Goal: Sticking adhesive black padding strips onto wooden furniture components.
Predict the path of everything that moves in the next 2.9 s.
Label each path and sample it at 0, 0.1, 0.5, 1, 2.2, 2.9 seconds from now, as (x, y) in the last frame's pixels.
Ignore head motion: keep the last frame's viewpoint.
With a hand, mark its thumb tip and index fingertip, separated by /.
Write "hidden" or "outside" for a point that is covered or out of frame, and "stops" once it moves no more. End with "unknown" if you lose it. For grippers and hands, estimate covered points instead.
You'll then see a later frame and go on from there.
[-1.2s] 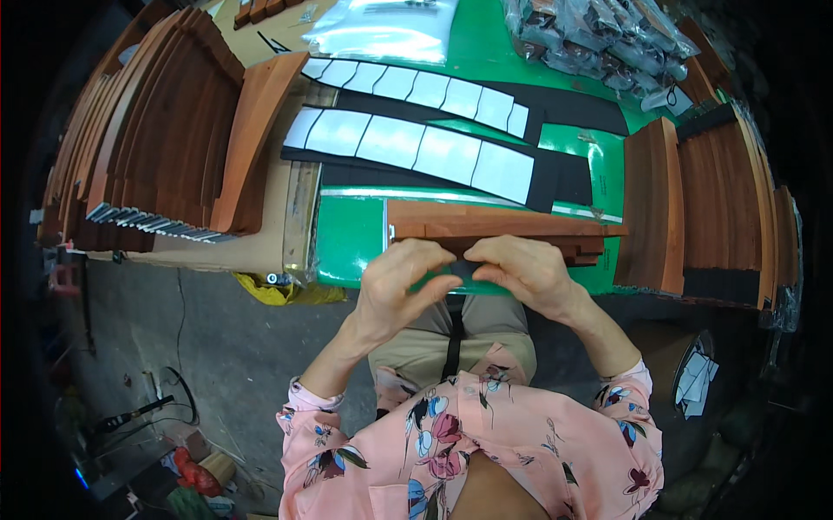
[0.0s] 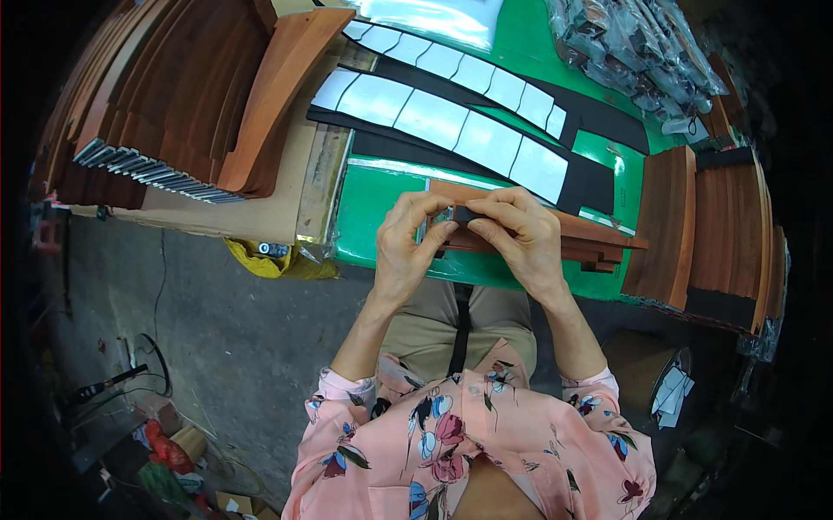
left hand: (452, 225)/(445, 204) (451, 226)/(444, 206) (451, 225)/(444, 206) (451, 225)/(444, 206) (416, 224)/(416, 185) (457, 175)/(476, 160)
right hand: (474, 227)/(475, 205) (471, 226)/(472, 207) (471, 225)/(472, 206) (469, 226)/(471, 206) (593, 194)/(585, 187) (566, 208)/(553, 203)

